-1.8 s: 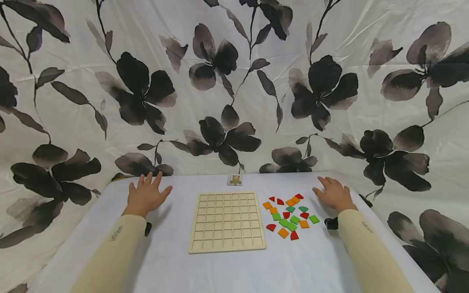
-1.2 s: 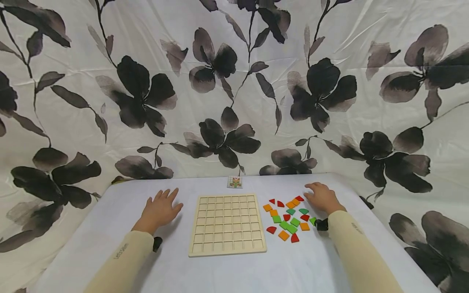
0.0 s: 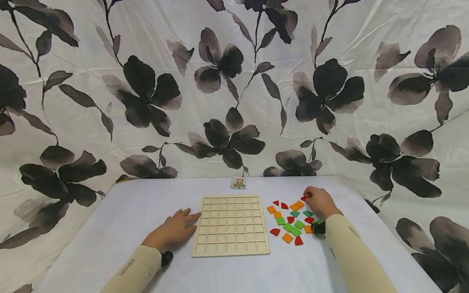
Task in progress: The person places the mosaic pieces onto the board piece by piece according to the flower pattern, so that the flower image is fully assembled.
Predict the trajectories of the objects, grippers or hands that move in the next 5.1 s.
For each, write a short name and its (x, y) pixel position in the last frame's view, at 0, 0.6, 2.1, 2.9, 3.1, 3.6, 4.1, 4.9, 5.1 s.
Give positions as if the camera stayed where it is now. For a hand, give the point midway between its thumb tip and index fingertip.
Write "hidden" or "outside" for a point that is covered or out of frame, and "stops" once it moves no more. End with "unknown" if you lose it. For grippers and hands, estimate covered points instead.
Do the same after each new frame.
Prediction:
red quarter-circle tile: (305, 197) (291, 188) (237, 201) (223, 207) stops
right hand: (297, 197) (281, 186) (229, 198) (215, 203) (215, 205) (224, 199) (263, 197) (275, 204) (270, 201)

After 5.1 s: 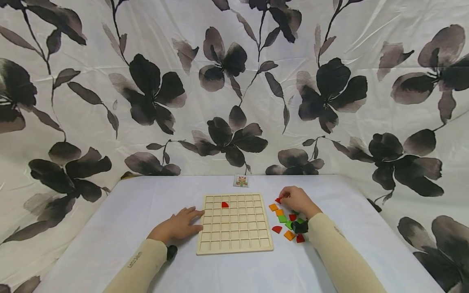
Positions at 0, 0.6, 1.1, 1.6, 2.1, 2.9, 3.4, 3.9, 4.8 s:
red quarter-circle tile: (281, 200) (256, 199) (243, 202) stops
red triangle tile: (278, 200) (278, 200) (278, 200) (278, 200) (278, 200) (278, 200) (278, 200) (279, 200) (256, 196)
right hand: (273, 199) (248, 195) (235, 198) (234, 201) (236, 200) (266, 194) (271, 200) (271, 201) (247, 197)

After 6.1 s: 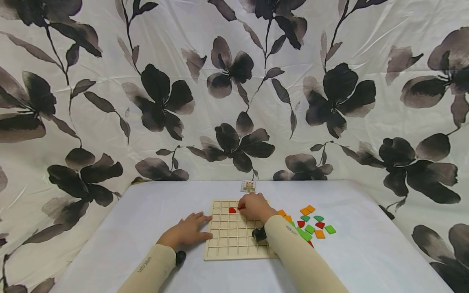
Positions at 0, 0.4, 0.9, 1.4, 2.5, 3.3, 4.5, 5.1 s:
orange square tile: (281, 212) (281, 212) (281, 212) hidden (280, 213) (259, 210) (240, 217) (241, 217)
right hand: (232, 209) (233, 209) (234, 208) (253, 200) (273, 213) (251, 210) (233, 216) (237, 214)

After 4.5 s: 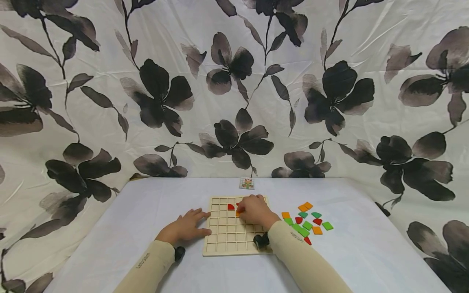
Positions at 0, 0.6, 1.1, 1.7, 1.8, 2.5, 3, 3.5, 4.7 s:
orange square tile: (286, 215) (286, 215) (286, 215) (286, 215) (286, 215) (281, 212) (267, 206) (248, 207) (230, 214)
right hand: (232, 213) (235, 211) (255, 204) (277, 209) (278, 212) (274, 214) (258, 206) (239, 207) (222, 214)

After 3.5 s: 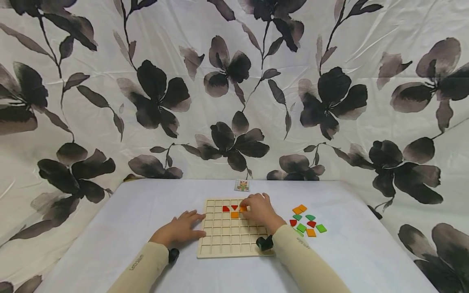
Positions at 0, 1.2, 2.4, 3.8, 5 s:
orange square tile: (243, 209) (225, 216) stops
right hand: (235, 209) (218, 216) (245, 207) (295, 207) (291, 205)

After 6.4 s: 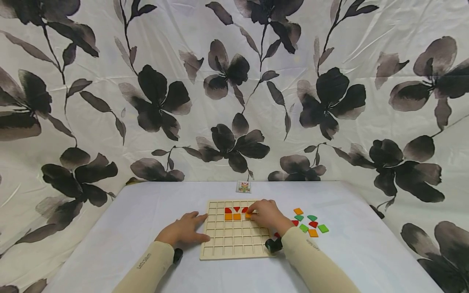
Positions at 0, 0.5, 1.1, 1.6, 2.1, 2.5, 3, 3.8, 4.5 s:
orange square tile: (298, 212) (298, 212) (298, 212) (298, 212) (298, 211) (298, 211) (297, 211) (290, 210) (263, 212)
right hand: (241, 214) (237, 216) (239, 217) (242, 216) (268, 207) (286, 207) (291, 210) (282, 210) (255, 211)

